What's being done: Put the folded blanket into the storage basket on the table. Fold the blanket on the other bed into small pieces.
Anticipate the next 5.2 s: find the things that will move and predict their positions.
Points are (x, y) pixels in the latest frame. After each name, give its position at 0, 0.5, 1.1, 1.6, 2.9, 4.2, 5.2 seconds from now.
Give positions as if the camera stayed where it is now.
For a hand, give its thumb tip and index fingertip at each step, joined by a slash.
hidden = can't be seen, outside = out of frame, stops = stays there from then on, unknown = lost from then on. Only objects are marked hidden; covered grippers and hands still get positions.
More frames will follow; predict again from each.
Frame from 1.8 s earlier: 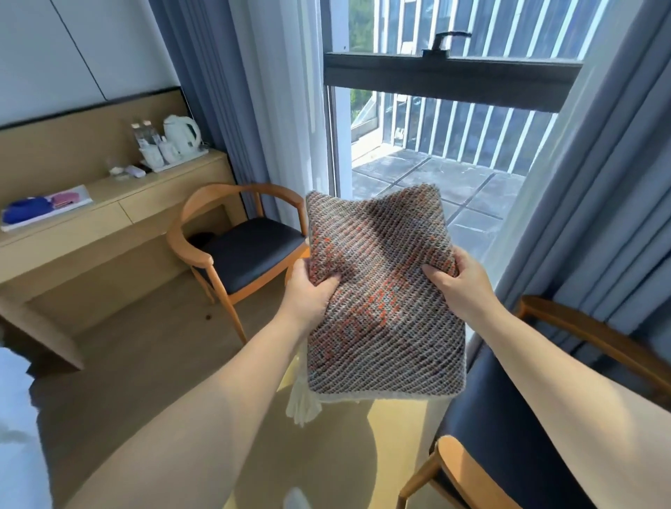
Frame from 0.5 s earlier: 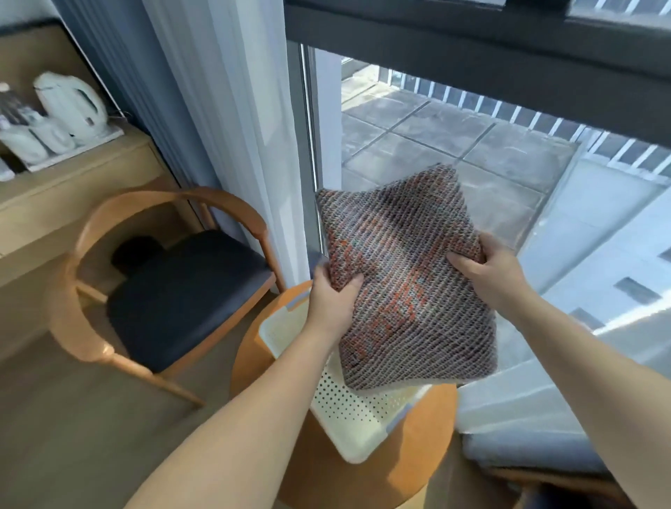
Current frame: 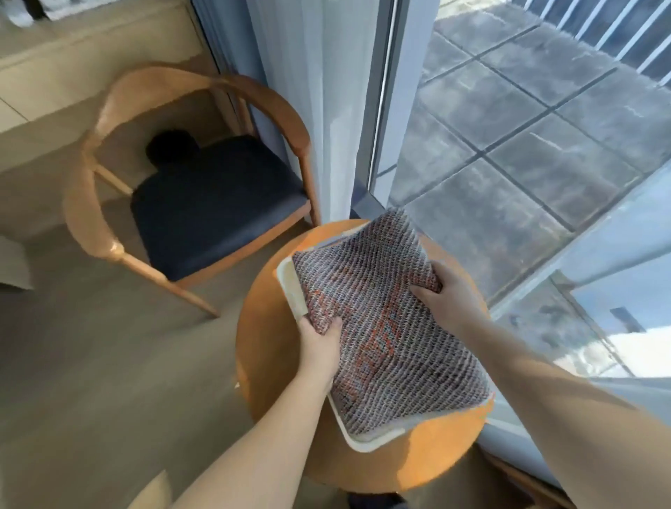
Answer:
patterned knitted blanket with tassels: (386, 325) (370, 330) (367, 325) (352, 343) hidden hidden hidden
left hand: (340, 317)/(325, 311) (346, 344)/(343, 304) (376, 417)/(366, 345) (318, 349)/(302, 300) unknown
right hand: (409, 283)/(413, 264) (398, 326)/(384, 292) (400, 370)/(406, 329) (359, 321)/(361, 296) unknown

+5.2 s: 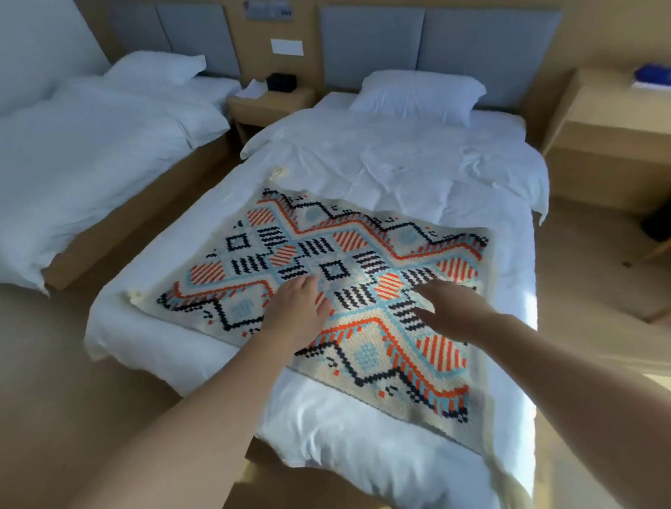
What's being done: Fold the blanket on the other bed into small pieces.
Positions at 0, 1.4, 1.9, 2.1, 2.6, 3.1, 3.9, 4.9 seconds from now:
patterned knitted blanket with tassels: (333, 273) (333, 273) (353, 257) (350, 257) (371, 291) (347, 293) (346, 300) (344, 327)
left hand: (331, 294)/(314, 269) (441, 255)/(437, 237) (436, 247)/(434, 228) (425, 244)/(428, 226) (402, 231)/(414, 222) (364, 250)/(369, 253) (347, 313)/(344, 318) (317, 381)/(323, 379)
right hand: (415, 307)/(415, 289) (484, 251)/(480, 234) (483, 249)/(477, 247) (491, 257)/(486, 264) (498, 278)/(496, 283) (492, 297)/(491, 302) (506, 356)/(504, 360) (491, 455)/(489, 452)

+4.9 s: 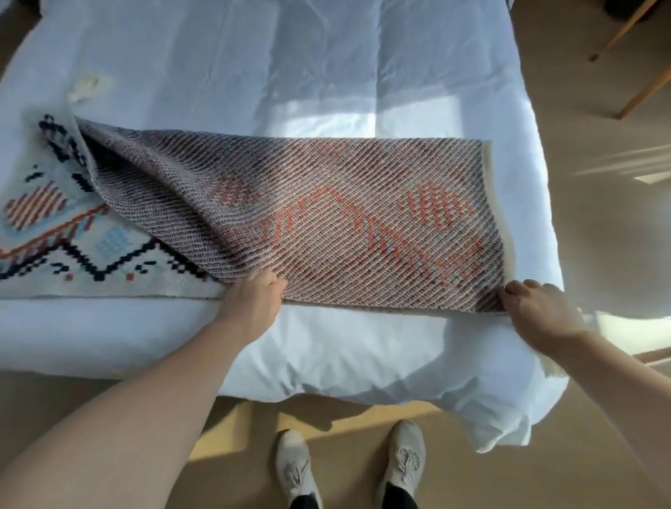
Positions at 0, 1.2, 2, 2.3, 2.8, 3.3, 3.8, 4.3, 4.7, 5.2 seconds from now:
patterned knitted blanket with tassels: (288, 220) (251, 221) (219, 192) (195, 196) (161, 193) (163, 202) (162, 216) (185, 219) (208, 225) (223, 225)
left hand: (266, 303)/(274, 298) (180, 299)/(176, 268) (39, 192)/(51, 166) (35, 151)/(49, 125) (29, 142)/(50, 144) outside outside (31, 276)/(45, 253) (138, 289)/(146, 245) (151, 250)/(153, 217)
right hand: (521, 312)/(517, 309) (270, 285)/(284, 249) (107, 215)/(121, 184) (83, 190)/(97, 157) (96, 196)/(69, 173) (63, 223)/(25, 202) (30, 277)/outside (115, 278)/(112, 249) (217, 286)/(217, 250) (178, 273)/(208, 246)

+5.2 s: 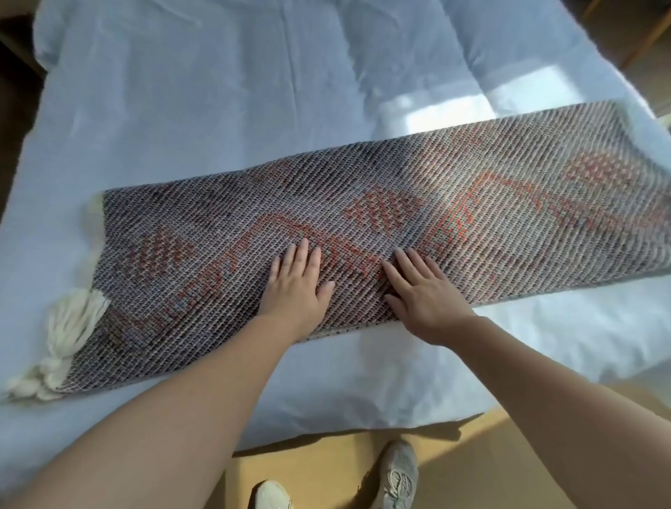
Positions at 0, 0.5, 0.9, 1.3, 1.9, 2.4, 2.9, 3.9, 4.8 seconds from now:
patterned knitted blanket with tassels: (377, 236) (368, 232) (347, 245) (362, 239) (483, 214) (507, 207) (492, 197) (482, 144) (193, 224)
left hand: (330, 278)/(314, 242) (275, 221)/(259, 193) (290, 192)/(271, 165) (419, 195)/(403, 164) (657, 216)/(649, 181) outside outside (545, 273)/(541, 186) outside
right hand: (387, 294)/(386, 260) (292, 224)/(295, 191) (312, 183)/(323, 154) (449, 161)/(462, 135) (628, 130)/(628, 119) (622, 122)/(625, 98) (646, 93)/(618, 78) outside outside

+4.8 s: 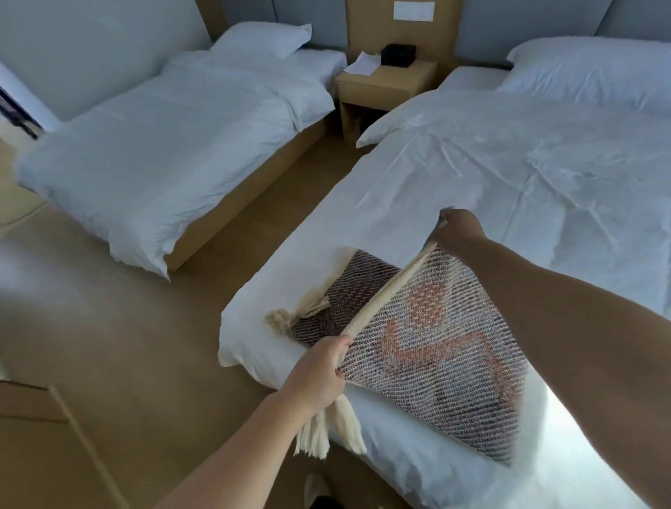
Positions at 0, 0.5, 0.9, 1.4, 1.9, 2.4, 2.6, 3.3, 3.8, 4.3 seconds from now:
patterned knitted blanket with tassels: (425, 341) (365, 319) (367, 318) (395, 329) (396, 334) (396, 333) (397, 331) (402, 333) (400, 323) (361, 309)
left hand: (338, 368)/(353, 333) (289, 331)/(302, 308) (287, 330)/(301, 310) (341, 320)/(343, 305) (414, 350)/(412, 329) (438, 370)/(442, 344) (443, 376)/(446, 347) (493, 438)/(484, 434) (448, 394)/(452, 385) (346, 338)/(350, 330)
right hand: (439, 237)/(438, 218) (369, 238)/(371, 227) (357, 249)/(360, 241) (361, 273)/(377, 260) (462, 309)/(486, 297) (454, 392)/(479, 382) (450, 420)/(471, 412) (500, 330)/(502, 331) (481, 291)/(487, 288) (395, 250)/(406, 245)

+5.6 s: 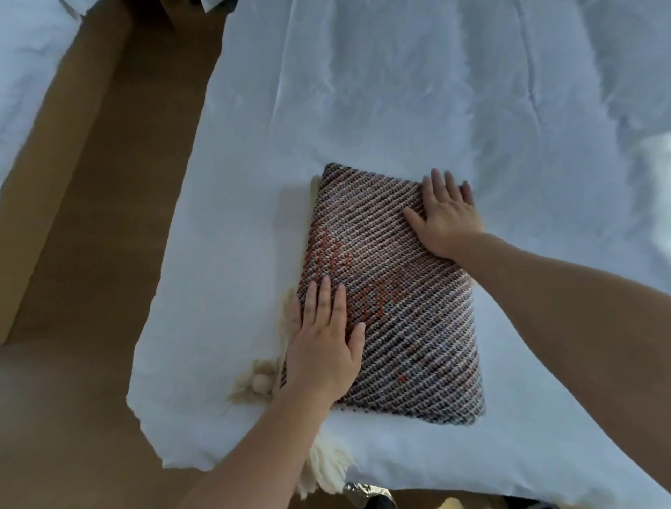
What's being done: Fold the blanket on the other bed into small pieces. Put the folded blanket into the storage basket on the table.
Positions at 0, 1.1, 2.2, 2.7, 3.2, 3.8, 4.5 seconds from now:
patterned knitted blanket with tassels: (388, 294) (388, 294) outside hidden hidden hidden hidden
left hand: (360, 319)/(337, 279) (323, 274)/(295, 264) outside unknown
right hand: (405, 209)/(427, 175) (454, 292)/(475, 268) unknown

